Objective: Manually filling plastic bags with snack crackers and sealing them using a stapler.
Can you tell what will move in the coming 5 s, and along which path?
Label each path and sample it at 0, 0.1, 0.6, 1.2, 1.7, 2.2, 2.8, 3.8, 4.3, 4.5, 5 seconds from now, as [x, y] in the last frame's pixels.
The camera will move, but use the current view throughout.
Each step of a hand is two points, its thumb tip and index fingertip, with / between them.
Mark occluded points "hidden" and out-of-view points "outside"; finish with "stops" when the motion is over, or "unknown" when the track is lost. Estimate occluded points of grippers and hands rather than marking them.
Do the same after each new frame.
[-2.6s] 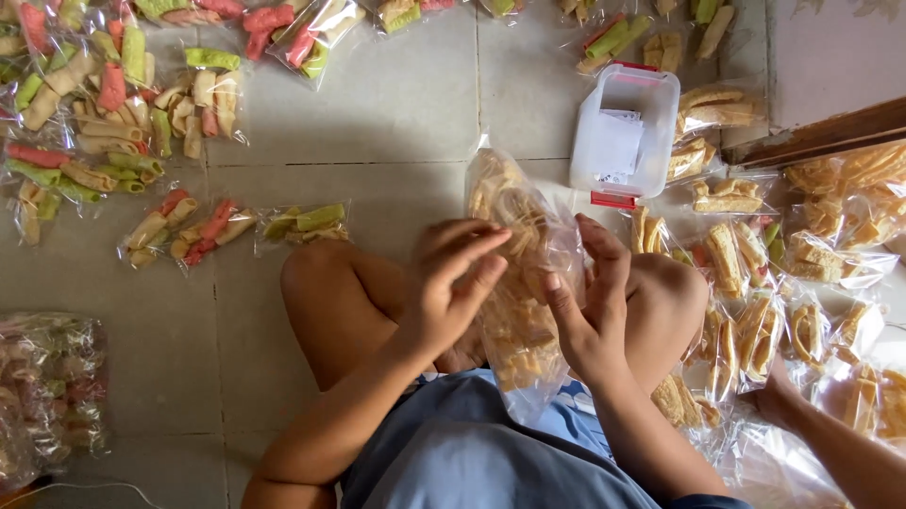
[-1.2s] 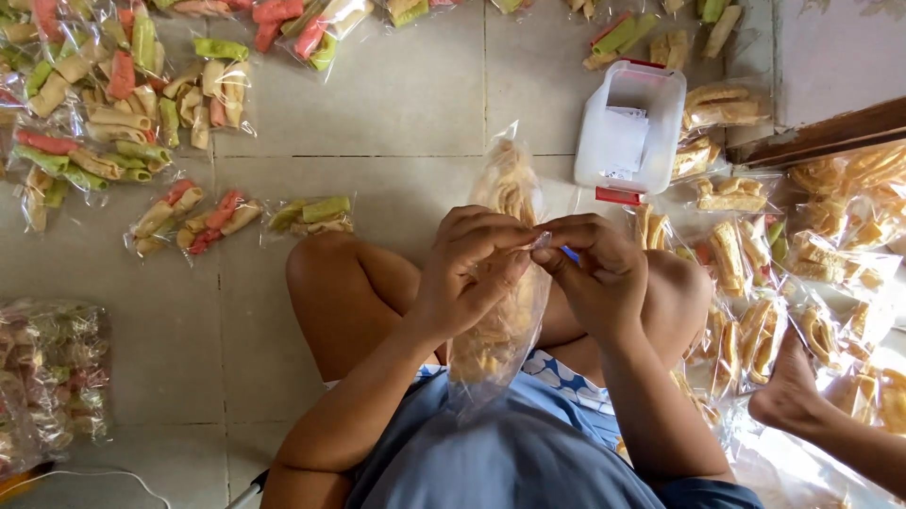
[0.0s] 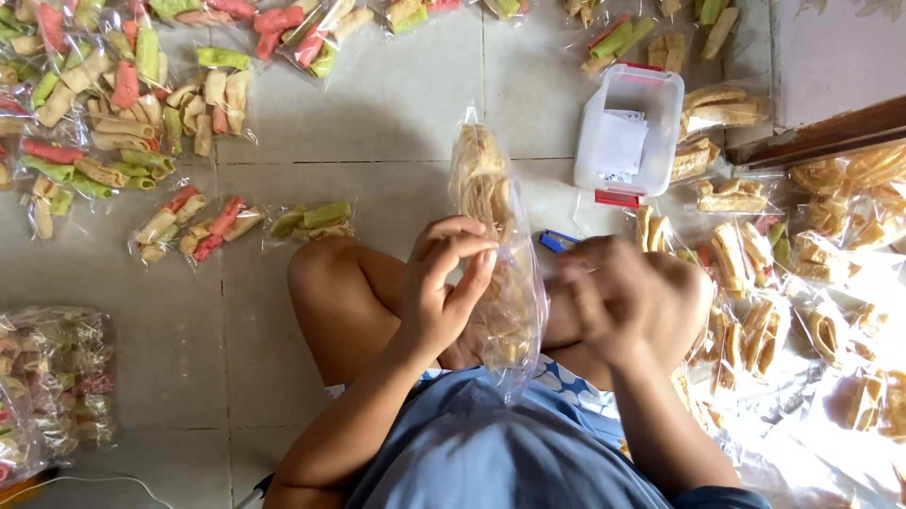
large clear bag of tan crackers: [495, 262] [498, 259] [504, 267] [495, 261] [506, 264] [509, 265] [514, 270] [461, 217] [521, 218] [526, 244] [504, 303]
blue stapler: [561, 243] [561, 243] [561, 243] [551, 242] [601, 190] [592, 242] [580, 215] [539, 265] stops
left hand: [493, 256]/[498, 251] [497, 267]/[502, 260] [496, 283]/[503, 275] [472, 244]/[484, 237] [498, 251]/[505, 243] [522, 254]/[523, 248] [555, 275]/[532, 221] [367, 193]/[358, 194] [510, 346]/[492, 297] [486, 316]/[482, 296] [529, 272]/[498, 199]
right hand: [569, 262]/[574, 263] [539, 276]/[524, 253] [533, 256]/[516, 182] [564, 247]/[570, 230] [607, 198]/[591, 169] [565, 282]/[576, 204] [559, 250]/[566, 198] [559, 275]/[554, 233] [557, 267]/[582, 222] [551, 288]/[582, 228] [541, 299]/[558, 232]

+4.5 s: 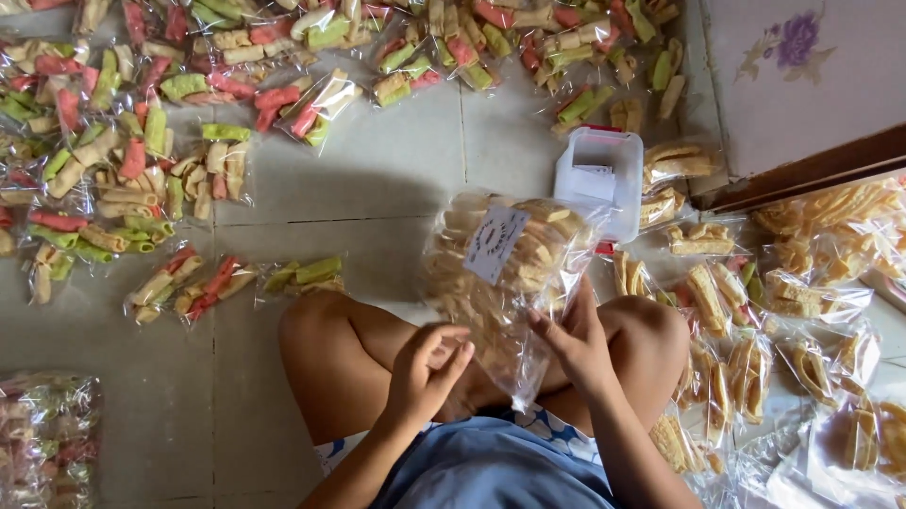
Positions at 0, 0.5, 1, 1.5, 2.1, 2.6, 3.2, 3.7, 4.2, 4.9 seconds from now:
large clear bag of tan crackers: [507, 283] [488, 337] [492, 336] [493, 329] [483, 312] [475, 310] [470, 322] [465, 320] [452, 310] [437, 302]
left hand: [474, 352]/[468, 334] [509, 307]/[477, 243] [521, 340]/[498, 262] [518, 347]/[515, 278] [493, 336]/[483, 272] [491, 330]/[485, 267] [489, 316]/[484, 279] [474, 308]/[477, 305] [455, 278]/[449, 281] [427, 263]/[429, 249]
right hand: [532, 322]/[557, 267] [522, 332]/[533, 270] [561, 250]/[552, 267] [524, 302]/[534, 300] [505, 281]/[510, 261] [496, 290]/[502, 274] [490, 303]/[489, 297] [477, 297]/[483, 286] [504, 253]/[501, 249] [493, 293]/[523, 252]

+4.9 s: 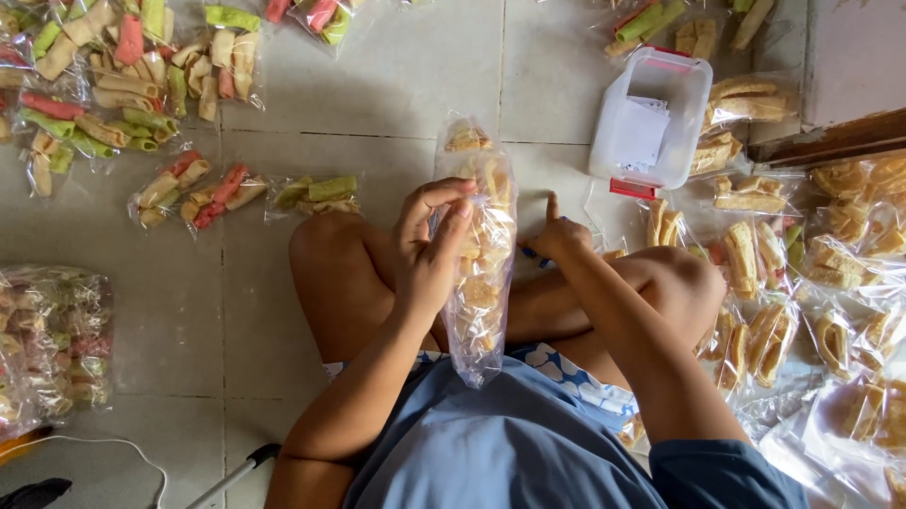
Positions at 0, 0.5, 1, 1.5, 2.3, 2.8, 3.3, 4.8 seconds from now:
large clear bag of tan crackers: [477, 247] [475, 247] [475, 245] [529, 244] [546, 225] [540, 223] [536, 229] [501, 218]
blue stapler: [537, 254] [537, 214] [536, 214] hidden hidden hidden hidden [541, 178]
left hand: [471, 202]/[475, 186] [464, 198]/[469, 197] [465, 202]/[465, 206] [563, 301]/[545, 209] [605, 325]/[585, 252] [598, 324]/[577, 254] [579, 309]/[555, 232] [531, 253]/[535, 235]
right hand: [518, 240]/[556, 199] [532, 235]/[551, 179] [529, 235]/[549, 182] [614, 185]/[582, 174] [661, 292]/[673, 277] [655, 281]/[667, 255] [687, 229]/[705, 220] [538, 248]/[545, 242]

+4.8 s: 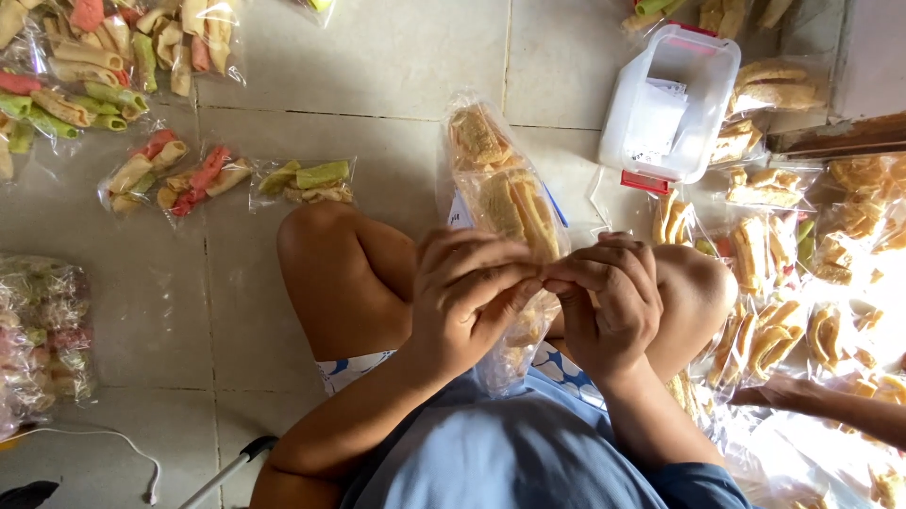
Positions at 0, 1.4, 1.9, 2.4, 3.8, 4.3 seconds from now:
blue stapler: [555, 208] [555, 208] [555, 208] [555, 208] [578, 231] [576, 227]
left hand: [534, 280]/[540, 262] [505, 245]/[501, 244] [506, 245]/[502, 246] [505, 254]/[501, 242] [525, 254]/[520, 245] [557, 289]/[536, 220]

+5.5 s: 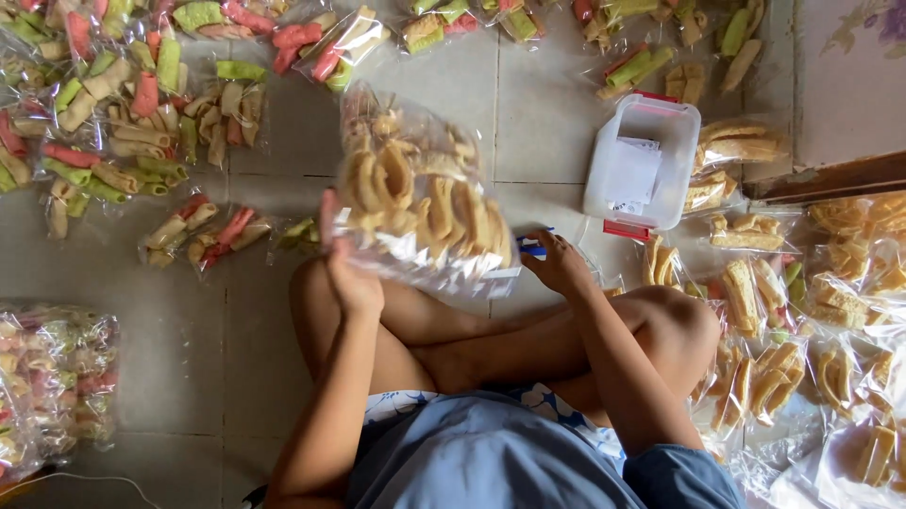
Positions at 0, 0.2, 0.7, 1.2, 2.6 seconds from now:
large clear bag of tan crackers: [422, 195] [440, 147] [448, 137] [441, 144] [464, 155]
left hand: [338, 234]/[322, 193] [390, 252]/[359, 213] [472, 165]/[453, 126] [415, 181]/[375, 177] [435, 210]/[401, 198]
right hand: [521, 256]/[530, 237] [523, 251]/[534, 232] [525, 245]/[530, 232] [520, 233]/[531, 228] [500, 257]/[507, 271]

